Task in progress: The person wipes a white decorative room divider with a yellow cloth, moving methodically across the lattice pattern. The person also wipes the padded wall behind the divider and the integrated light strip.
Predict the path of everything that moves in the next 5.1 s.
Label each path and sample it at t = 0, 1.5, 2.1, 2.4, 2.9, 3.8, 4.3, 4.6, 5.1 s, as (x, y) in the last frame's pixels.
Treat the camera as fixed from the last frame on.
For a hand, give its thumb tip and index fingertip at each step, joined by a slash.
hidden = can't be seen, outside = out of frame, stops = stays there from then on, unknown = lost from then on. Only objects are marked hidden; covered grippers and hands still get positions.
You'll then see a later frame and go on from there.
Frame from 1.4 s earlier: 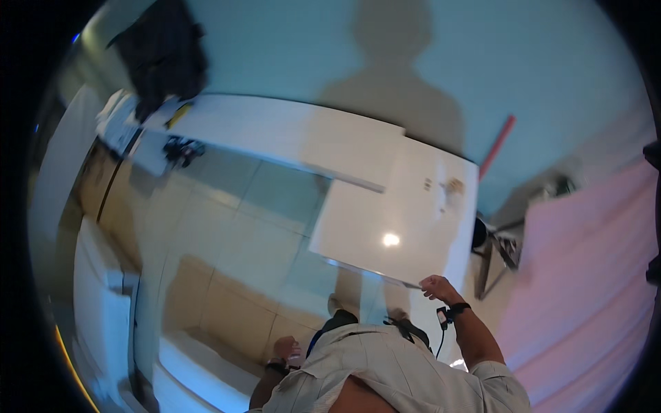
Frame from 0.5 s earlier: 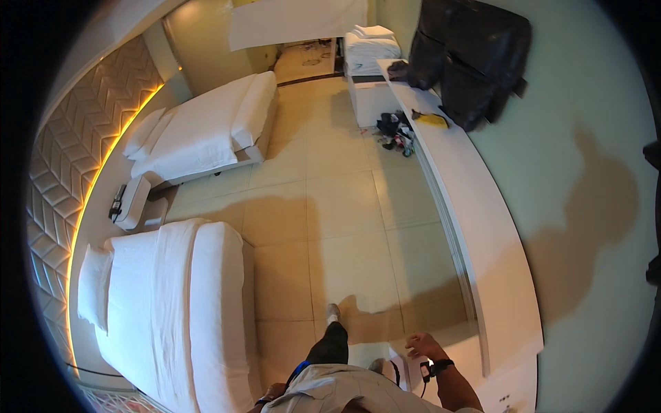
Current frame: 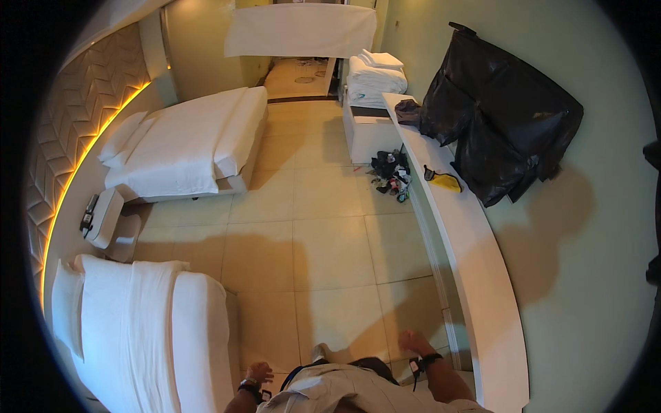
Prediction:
yellow and gray cleaning cloth: (445, 182) (327, 221) (245, 405) (228, 401) outside outside outside outside hidden
left hand: (265, 362)/(270, 364) (313, 373)/(314, 374) (250, 396)/(252, 385) (246, 405)/(249, 396) outside outside outside outside unknown
right hand: (398, 337)/(398, 334) (337, 224)/(335, 225) (258, 389)/(254, 393) (240, 387)/(239, 390) (231, 404)/outside outside outside outside outside

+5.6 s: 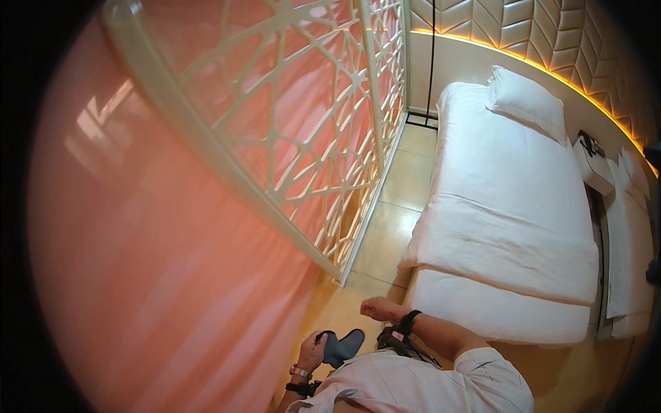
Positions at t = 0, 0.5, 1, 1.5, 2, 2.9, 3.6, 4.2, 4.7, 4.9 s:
yellow and gray cleaning cloth: (342, 347) (351, 284) (374, 265) (386, 228) (355, 217) (390, 179) (434, 156) (455, 165) (479, 148) (479, 146)
left hand: (325, 335)/(325, 333) (349, 269)/(354, 266) (379, 249)/(382, 251) (385, 209)/(384, 214) (362, 207)/(361, 210) (398, 171)/(394, 176) (446, 153)/(445, 155) (446, 159)/(445, 157) (474, 143)/(473, 145) (472, 136)/(473, 138)
right hand: (362, 314)/(362, 314) (352, 279)/(347, 259) (385, 255)/(385, 258) (405, 224)/(410, 221) (447, 255)/(462, 259) (447, 217)/(449, 220) (440, 159)/(439, 164) (461, 166)/(462, 170) (486, 153)/(489, 154) (483, 151)/(490, 148)

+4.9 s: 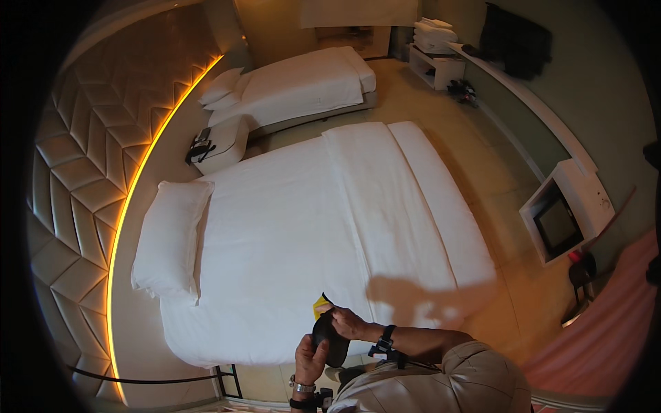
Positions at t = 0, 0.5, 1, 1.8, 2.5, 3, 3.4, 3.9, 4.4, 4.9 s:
yellow and gray cleaning cloth: (327, 328) (261, 350) (237, 364) (195, 392) (168, 390) (80, 285) (79, 307) (67, 304) hidden (62, 315)
left hand: (327, 343)/(324, 341) (282, 375)/(280, 371) (259, 385)/(257, 379) outside outside (161, 408)/(163, 408) (147, 404)/(149, 404) (92, 373)/(85, 370) unknown
right hand: (325, 318)/(315, 309) (255, 351)/(248, 345) (236, 360)/(224, 353) (190, 389)/(184, 387) (165, 382)/(154, 379) (81, 292)/(74, 283) (82, 316)/(74, 315) (66, 306)/(61, 304) unknown

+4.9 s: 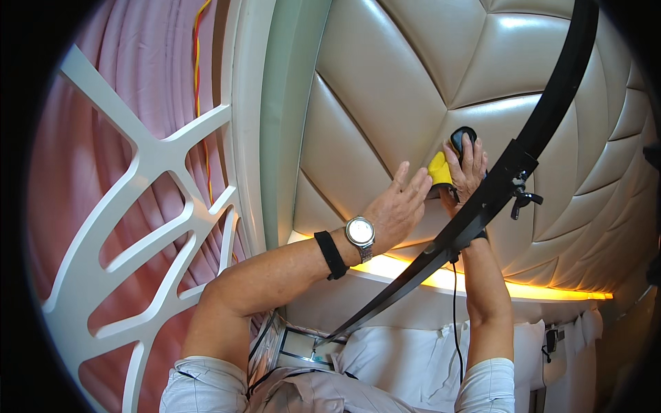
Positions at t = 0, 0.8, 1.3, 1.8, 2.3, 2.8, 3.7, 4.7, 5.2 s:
yellow and gray cleaning cloth: (450, 165) (498, 189) (450, 131) (366, 163) (402, 219) (456, 259) (470, 296) (521, 300) (491, 301)
left hand: (412, 215)/(415, 200) (402, 220)/(407, 209) (369, 211)/(377, 195) (348, 216)/(345, 199) (358, 248)/(360, 238) (283, 239)/(280, 228) (446, 303)/(457, 292) (451, 303)/(471, 295) (456, 307)/(476, 292)
right hand: (448, 170)/(451, 143) (498, 172)/(518, 161) (440, 103)/(447, 78) (346, 163)/(341, 144) (379, 215)/(381, 209) (452, 248)/(458, 244) (459, 294)/(465, 284) (520, 295)/(523, 291) (486, 297)/(492, 288)

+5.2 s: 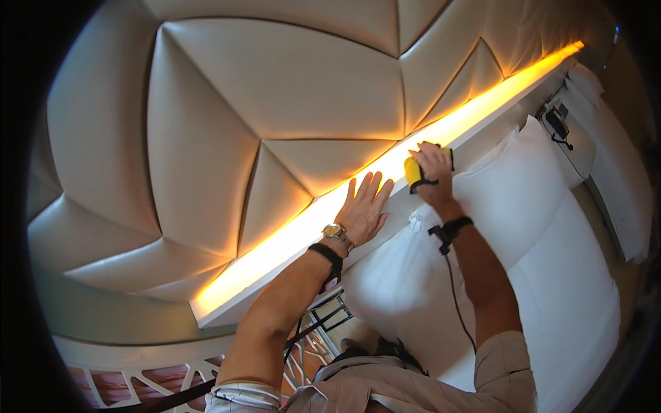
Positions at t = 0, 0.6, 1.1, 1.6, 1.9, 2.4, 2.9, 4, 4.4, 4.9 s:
yellow and gray cleaning cloth: (424, 168) (401, 191) (463, 91) (410, 80) (415, 131) (391, 100) (417, 81) (374, 313) (277, 371) hidden
left hand: (383, 215)/(389, 181) (370, 220)/(383, 191) (373, 222)/(376, 191) (372, 226)/(376, 196) (357, 230)/(378, 208) (366, 234)/(373, 227) (364, 237)/(374, 228) (364, 344)/(360, 342) (297, 412)/(291, 408) unknown
right hand: (414, 168)/(412, 152) (393, 189)/(394, 175) (469, 76)/(460, 69) (385, 79)/(406, 59) (401, 124)/(414, 104) (373, 100)/(383, 77) (386, 46)/(402, 32) (363, 321)/(359, 316) (271, 376)/(263, 372) unknown

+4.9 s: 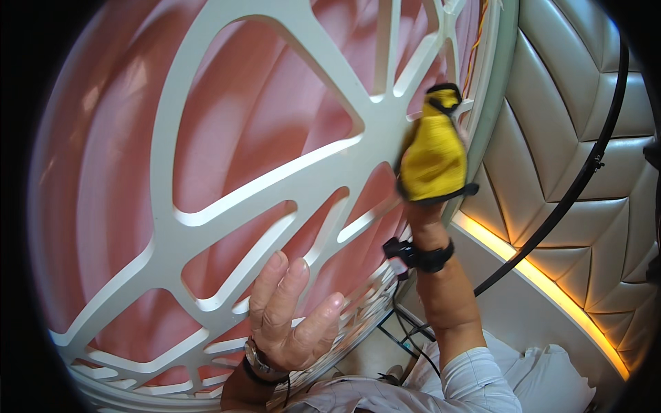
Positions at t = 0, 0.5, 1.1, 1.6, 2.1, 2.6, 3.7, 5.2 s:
yellow and gray cleaning cloth: (434, 153) (376, 179) (429, 182) (423, 145) (170, 275) hidden (263, 287) (344, 243)
left hand: (337, 309)/(336, 296) (354, 268)/(349, 258) (328, 249)/(335, 238) (347, 264)/(353, 245) (197, 379)/(182, 383) (140, 409)/(119, 412) (250, 355)/(229, 361) (334, 306)/(331, 298)
right hand: (397, 147)/(422, 123) (358, 173)/(379, 167) (420, 167)/(432, 151) (411, 119)/(422, 107) (162, 255)/(144, 256) unknown

